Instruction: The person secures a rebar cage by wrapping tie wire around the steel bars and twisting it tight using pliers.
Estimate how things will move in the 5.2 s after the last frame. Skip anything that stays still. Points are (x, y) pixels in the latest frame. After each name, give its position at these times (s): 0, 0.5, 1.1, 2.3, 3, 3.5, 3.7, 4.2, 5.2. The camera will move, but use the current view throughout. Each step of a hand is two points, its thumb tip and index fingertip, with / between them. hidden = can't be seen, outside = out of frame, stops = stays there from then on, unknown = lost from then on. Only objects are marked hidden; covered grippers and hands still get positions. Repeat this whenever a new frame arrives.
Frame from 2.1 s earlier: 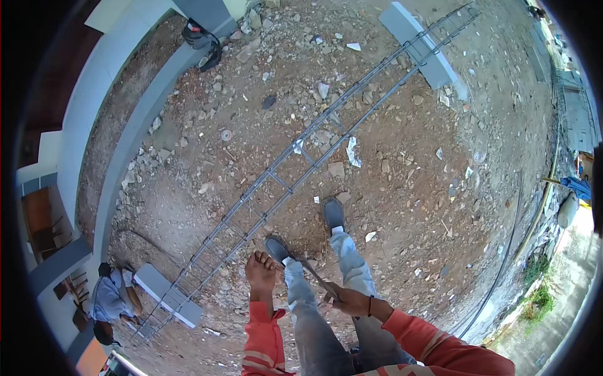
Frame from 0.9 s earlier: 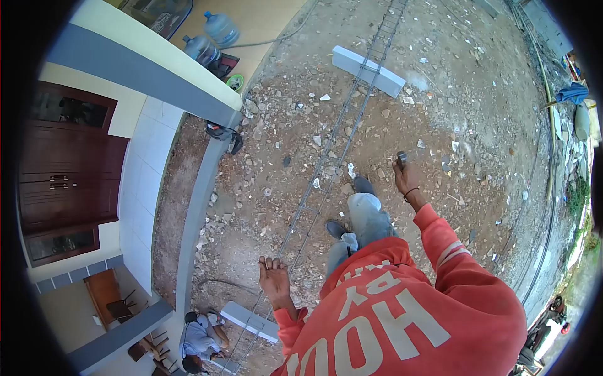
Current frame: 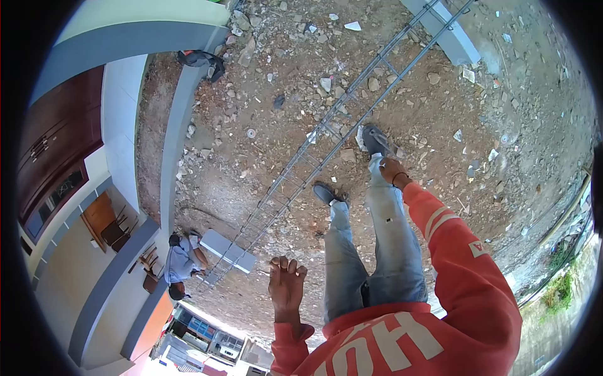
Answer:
metal pliers: (384, 152) (386, 144) (388, 135) stops
thin tie wire: hidden (202, 304) (188, 335) (175, 337) (179, 350) (162, 346) (170, 338) (166, 336) hidden
left hand: (270, 264)/(276, 262) (169, 303)/(171, 303) (166, 330)/(165, 330) (164, 322)/(165, 325) (167, 338)/(168, 339) (145, 343)/(145, 345) (157, 329)/(157, 332) (149, 334)/(151, 337) (146, 328)/(149, 333)
right hand: (381, 166)/(382, 165) (262, 317)/(265, 314) (204, 341)/(190, 331) (213, 363)/(219, 359) (236, 361)/(247, 354) (207, 355)/(211, 351) (198, 347)/(207, 346) (189, 325)/(201, 320) (218, 327)/(229, 328)

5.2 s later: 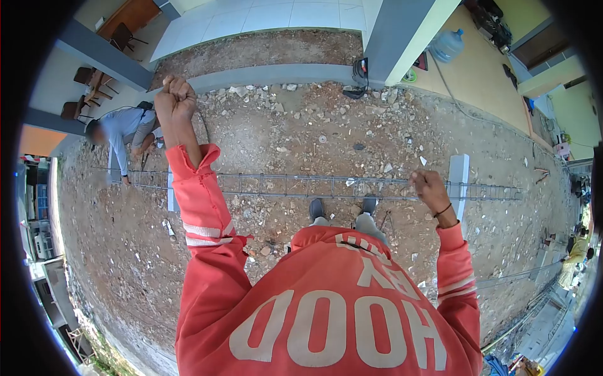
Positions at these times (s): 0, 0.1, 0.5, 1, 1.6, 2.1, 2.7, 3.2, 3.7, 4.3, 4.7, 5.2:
thin tie wire: hidden hidden hidden (338, 129) (315, 95) (313, 92) hidden hidden hidden (288, 124) (363, 187) (345, 187)
left hand: (170, 77)/(166, 83) (168, 86)/(164, 91) (174, 67)/(176, 71) (312, 43)/(321, 54) (287, 29)/(287, 33) (277, 37)/(275, 40) (225, 57)/(219, 60) (219, 38)/(212, 39) (219, 31)/(213, 34) (281, 104)/(291, 109) (351, 167)/(356, 175) (332, 175)/(331, 173)
right hand: (412, 179)/(413, 186) (445, 179)/(439, 193) (418, 218)/(414, 208) (326, 187)/(323, 180) (366, 193)/(367, 196) (390, 196)/(394, 197) (421, 189)/(414, 195) (457, 192)/(446, 194) (474, 201)/(467, 198) (453, 213)/(450, 211) (417, 221)/(415, 209) (356, 203)/(353, 202)

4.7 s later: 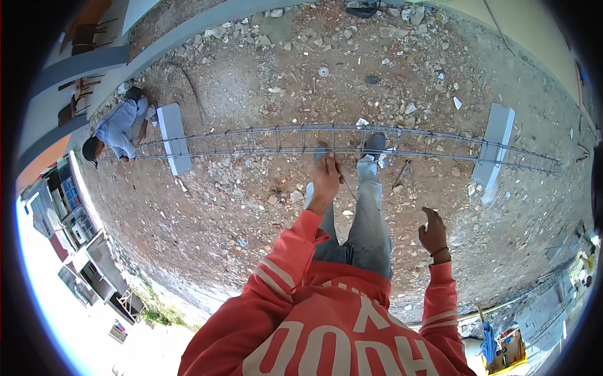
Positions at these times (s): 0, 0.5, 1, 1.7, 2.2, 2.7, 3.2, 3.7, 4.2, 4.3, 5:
thin tie wire: (347, 185) (337, 157) (332, 142) (333, 135) (332, 133) (332, 133) (333, 132) (333, 136) (335, 126) stops
left hand: (331, 153)/(338, 166) (329, 128)/(328, 125) (331, 133)/(330, 129) (332, 131)/(326, 130) (333, 129)/(330, 128) stops
right hand: (423, 226)/(424, 208) (357, 170)/(353, 168) (336, 170)/(335, 170) (329, 141)/(328, 142) (331, 138)/(329, 135) (328, 136)/(325, 138) (330, 133)/(328, 134) (332, 140)/(331, 143) (338, 121)/(339, 122) (336, 121)/(338, 121) (337, 133)/(335, 127)

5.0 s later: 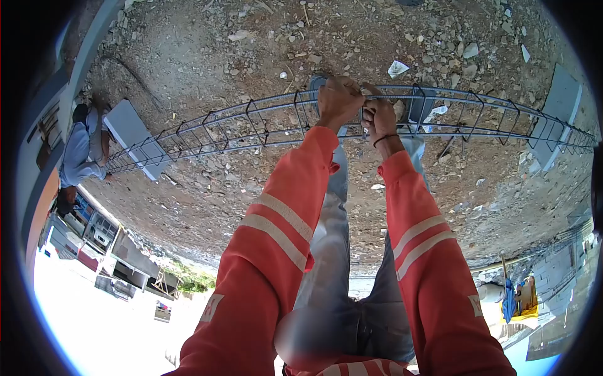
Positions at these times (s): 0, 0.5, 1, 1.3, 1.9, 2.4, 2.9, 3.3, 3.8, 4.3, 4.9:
metal pliers: (449, 145) (449, 145) (449, 145) (449, 145) (449, 145) (449, 145) (449, 145) (449, 145) (449, 145) (446, 144) (453, 185)
thin tie wire: (364, 95) (366, 114) (369, 115) (372, 119) (365, 107) (359, 88) (365, 106) (354, 95) (401, 104) (356, 86) (267, 56)
left hand: (362, 96)/(359, 93) (362, 98)/(357, 98) (363, 96)/(357, 94) (361, 95)/(357, 93) (360, 97)/(357, 96) (361, 100)/(354, 96) (361, 91)/(354, 92) (358, 98)/(351, 98) (353, 86)/(348, 90) (356, 95)/(352, 91) (367, 100)/(359, 88)
right hand: (368, 102)/(362, 87) (375, 118)/(381, 114) (392, 187)/(390, 195) (405, 211)/(418, 195) (364, 116)/(370, 117) (357, 67)/(365, 58) (369, 119)/(376, 119) (365, 93)/(370, 88) (476, 190)/(466, 194) (455, 129)/(464, 124) (459, 156)/(456, 154)

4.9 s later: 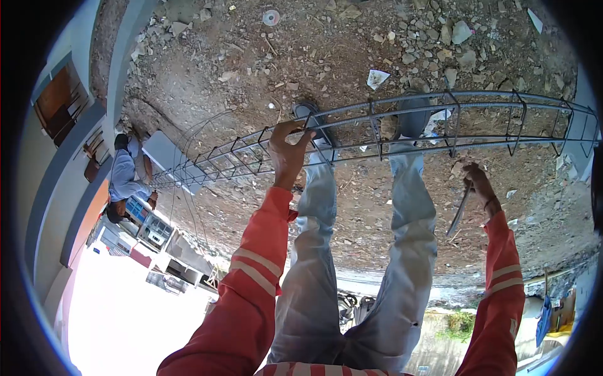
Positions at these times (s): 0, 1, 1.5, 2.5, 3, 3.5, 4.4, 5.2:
metal pliers: (461, 207) (342, 116) (314, 115) (308, 117) (306, 111) (293, 120) (331, 95) (304, 99)
thin tie wire: (203, 127) (281, 144) (304, 131) (299, 134) (298, 136) (297, 135) (302, 135) (307, 125)
left hand: (313, 134)/(302, 124) (288, 149)/(270, 140) (303, 136)/(307, 136) (301, 142)/(305, 141) (300, 143)/(303, 143) (298, 142)/(303, 143) (303, 144)/(309, 144) (307, 134)/(315, 136)
right hand: (466, 173)/(463, 169) (348, 122)/(335, 102) (327, 115)/(306, 101) (317, 106)/(307, 94) (310, 90)/(307, 86) (302, 100)/(290, 95) (340, 70)/(332, 71) (309, 69)/(295, 67)

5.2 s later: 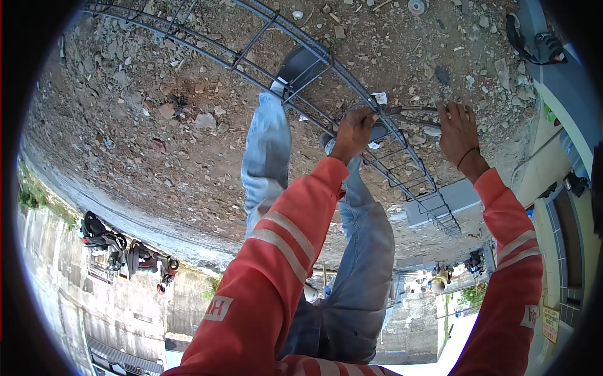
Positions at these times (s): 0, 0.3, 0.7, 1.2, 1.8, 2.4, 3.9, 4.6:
metal pliers: (419, 116) (417, 115) (421, 124) (424, 108) (421, 115) (422, 117) (458, 346) outside
thin tie wire: (380, 111) (379, 114) (382, 114) (380, 110) (375, 111) (377, 109) hidden outside
left hand: (375, 117)/(371, 120) (374, 119)/(370, 124) (375, 118)/(374, 121) (372, 113)/(373, 113) (369, 115)/(371, 115) (373, 112)/(371, 115) outside/(408, 356) outside
right hand: (451, 127)/(442, 105) (446, 116)/(442, 110) (444, 142)/(450, 136) (459, 115)/(456, 93) (445, 131)/(459, 125) (450, 131)/(453, 109) (438, 353)/(431, 342) outside

